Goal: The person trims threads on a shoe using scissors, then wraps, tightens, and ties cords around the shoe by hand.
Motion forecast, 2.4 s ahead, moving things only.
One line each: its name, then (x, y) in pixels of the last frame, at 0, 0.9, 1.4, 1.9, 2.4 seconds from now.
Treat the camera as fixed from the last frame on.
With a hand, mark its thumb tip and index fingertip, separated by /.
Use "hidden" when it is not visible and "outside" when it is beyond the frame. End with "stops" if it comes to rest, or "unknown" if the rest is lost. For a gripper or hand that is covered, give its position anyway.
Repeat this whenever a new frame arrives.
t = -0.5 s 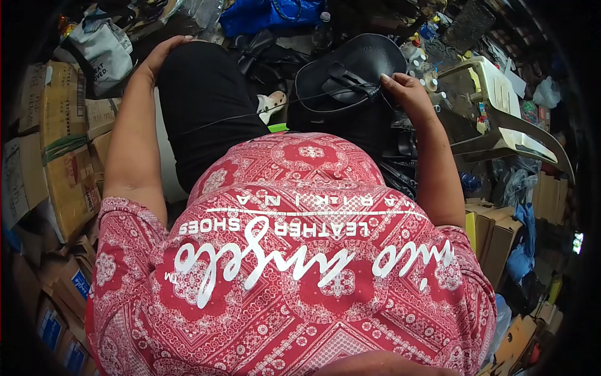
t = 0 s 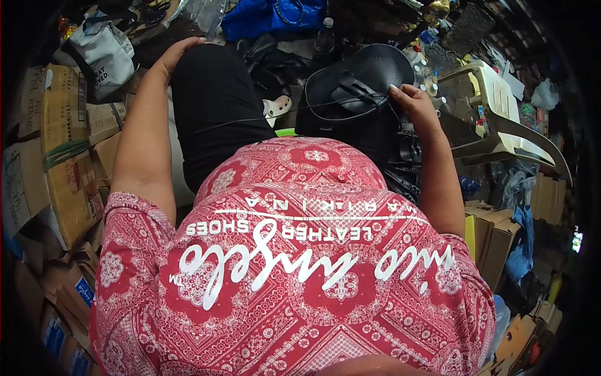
black leather shoe upper: (358, 86) (356, 86) (353, 84) (357, 85) (375, 104)
left hand: (201, 40)/(211, 45) (197, 38)/(207, 44) (205, 37)/(212, 43) (226, 35)/(230, 42) (254, 43)/(256, 51)
right hand: (390, 87)/(395, 101) (387, 86)/(393, 100) (385, 85)/(391, 100) (383, 89)/(389, 101) (398, 113)/(406, 128)

